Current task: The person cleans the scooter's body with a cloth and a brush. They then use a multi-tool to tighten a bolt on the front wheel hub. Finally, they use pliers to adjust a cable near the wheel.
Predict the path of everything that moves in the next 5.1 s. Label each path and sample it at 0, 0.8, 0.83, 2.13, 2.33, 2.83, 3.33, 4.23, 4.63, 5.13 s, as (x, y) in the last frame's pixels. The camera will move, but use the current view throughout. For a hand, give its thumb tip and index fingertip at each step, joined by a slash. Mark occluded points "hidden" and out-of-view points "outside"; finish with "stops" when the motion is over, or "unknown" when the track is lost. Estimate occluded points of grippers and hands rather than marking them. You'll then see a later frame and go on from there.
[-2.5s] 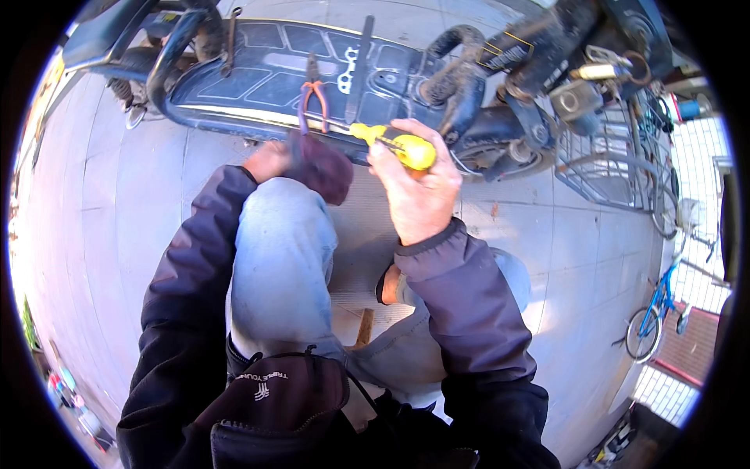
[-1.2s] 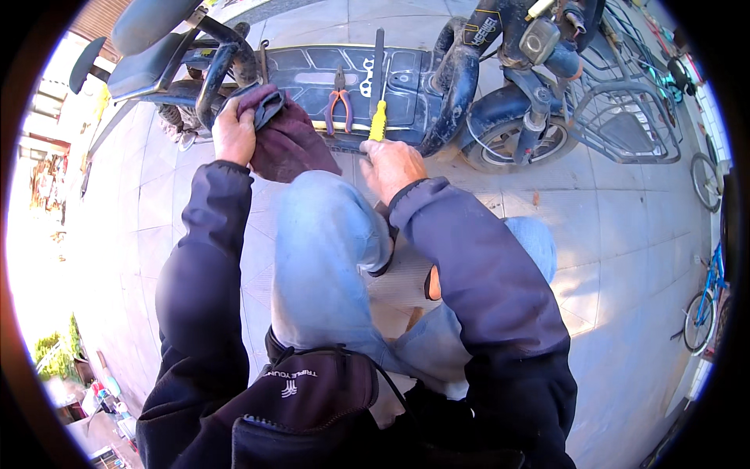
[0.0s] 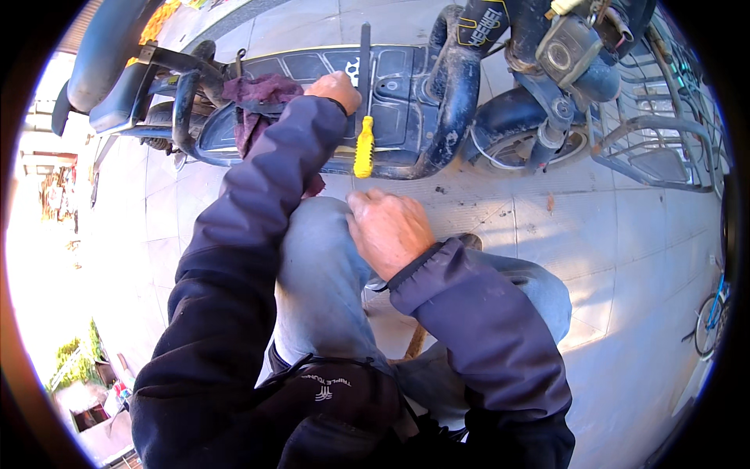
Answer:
flat silver multi-hole wrench: (353, 72) (353, 76) (353, 77) (364, 83) (405, 123) (493, 178) (589, 211) (545, 189) (541, 184) (550, 191)
left hand: (349, 92)/(340, 88) (351, 97)/(345, 96) (351, 96)/(345, 95) (354, 91)/(347, 94) (390, 138)/(381, 141) (396, 136)/(400, 148) (465, 62)/(445, 72) (451, 58)/(433, 59) stops
right hand: (355, 217)/(361, 209) (354, 212)/(356, 207) (354, 212)/(356, 207) (377, 141)/(389, 136) (400, 128)/(394, 138) (497, 192)/(475, 186) (588, 220)/(579, 207) (543, 191)/(538, 189) (537, 187)/(532, 183) (545, 193)/(540, 191)

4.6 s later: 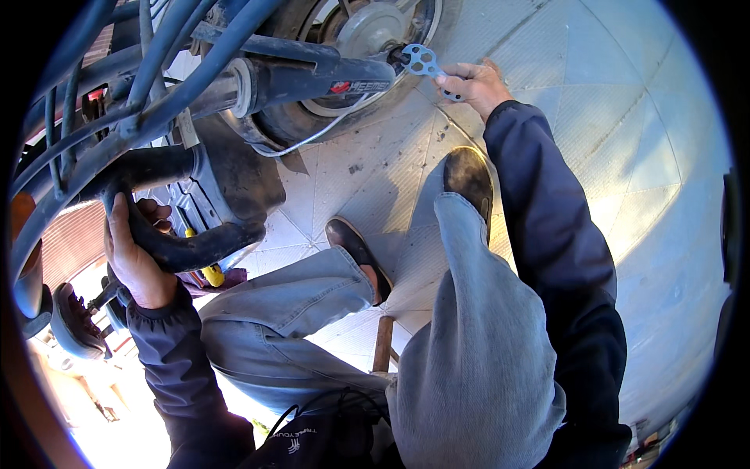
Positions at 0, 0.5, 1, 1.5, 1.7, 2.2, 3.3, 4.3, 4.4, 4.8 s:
flat silver multi-hole wrench: (436, 73) (459, 68) (483, 110) (487, 151) (478, 113) (437, 67) (438, 73) (418, 81) (420, 80) (409, 83)
right hand: (438, 79)/(434, 76) (458, 74)/(454, 75) (495, 106)/(496, 100) (497, 151)/(492, 143) (488, 129)/(479, 114) (446, 78)/(443, 66) (441, 86)/(437, 75) (424, 92)/(416, 84) (424, 91)/(416, 83) (412, 93)/(402, 89)

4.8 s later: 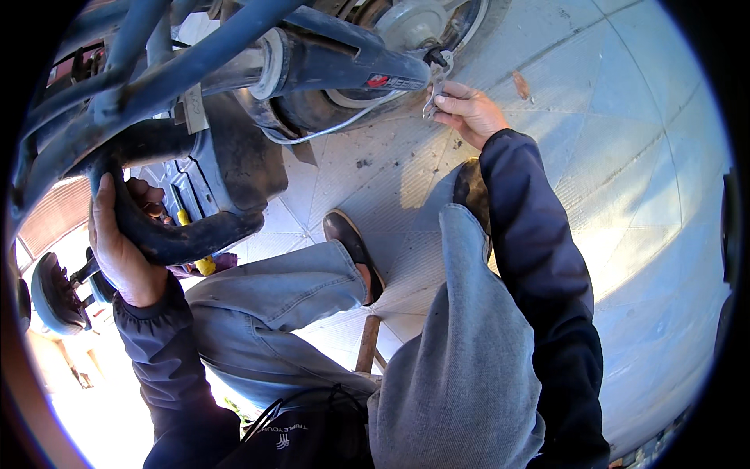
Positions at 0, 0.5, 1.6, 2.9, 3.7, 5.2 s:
flat silver multi-hole wrench: (437, 84) (436, 100) (466, 47) (467, 73) (466, 51) (440, 100)
right hand: (439, 96)/(428, 89) (439, 111)/(426, 98) (488, 52)/(467, 41) (475, 82)/(461, 68) (470, 60)/(460, 50) (450, 86)/(426, 95)

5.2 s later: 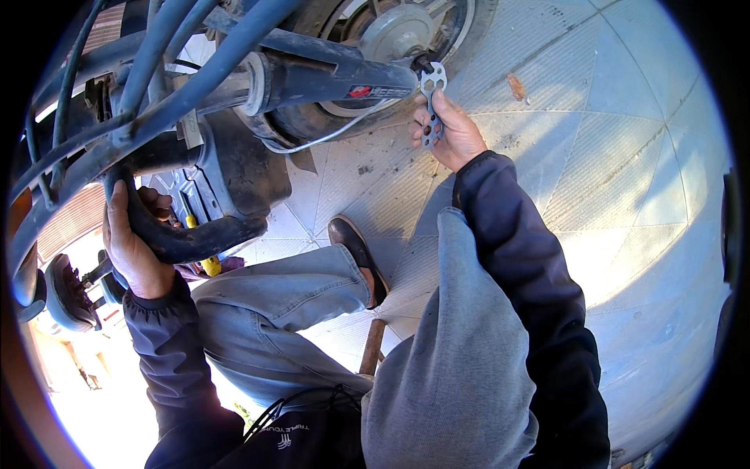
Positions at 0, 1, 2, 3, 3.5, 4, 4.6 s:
flat silver multi-hole wrench: (431, 106) (422, 91) (445, 64) (440, 76) (449, 56) (457, 106) (435, 110)
right hand: (440, 91)/(419, 101) (424, 84)/(410, 100) (444, 68)/(462, 77) (437, 80)/(445, 97) (450, 61)/(469, 45) (457, 105)/(451, 109) (441, 101)/(426, 109)

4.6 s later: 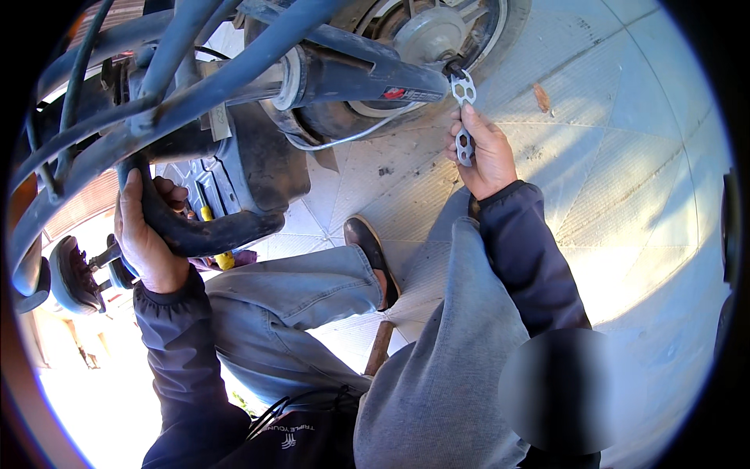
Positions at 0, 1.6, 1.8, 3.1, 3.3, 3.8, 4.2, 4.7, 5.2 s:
flat silver multi-hole wrench: (464, 117) (482, 97) (473, 99) (474, 97) (473, 89) (477, 90) (475, 143) (500, 137) (502, 126)
right hand: (470, 108)/(455, 115) (483, 100)/(476, 107) (473, 100)/(465, 107) (478, 96)/(466, 99) (473, 90)/(464, 92) (477, 94)/(471, 96) (478, 141)/(466, 126) (510, 133)/(491, 133) (506, 131)/(494, 117)

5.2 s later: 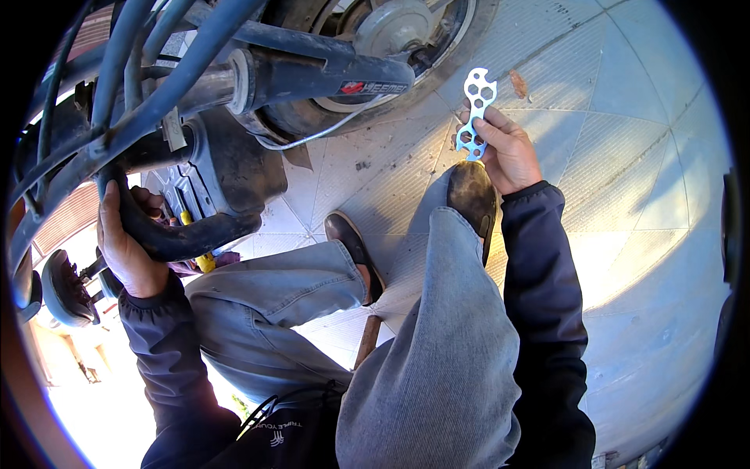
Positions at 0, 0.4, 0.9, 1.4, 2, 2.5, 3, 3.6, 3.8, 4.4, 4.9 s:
flat silver multi-hole wrench: (476, 114) (455, 91) (437, 63) (434, 57) (434, 55) (441, 55) (436, 57) (438, 57) (436, 57) stops
right hand: (479, 119)/(467, 106) (457, 99)/(448, 90) (441, 71)/(441, 64) (439, 63)/(448, 55) (437, 58)/(451, 47) (468, 39)/(443, 50) (466, 40)/(456, 40) (463, 39)/(456, 40) (457, 35)/(447, 38) (472, 47)/(451, 51) (464, 45)/(440, 54)

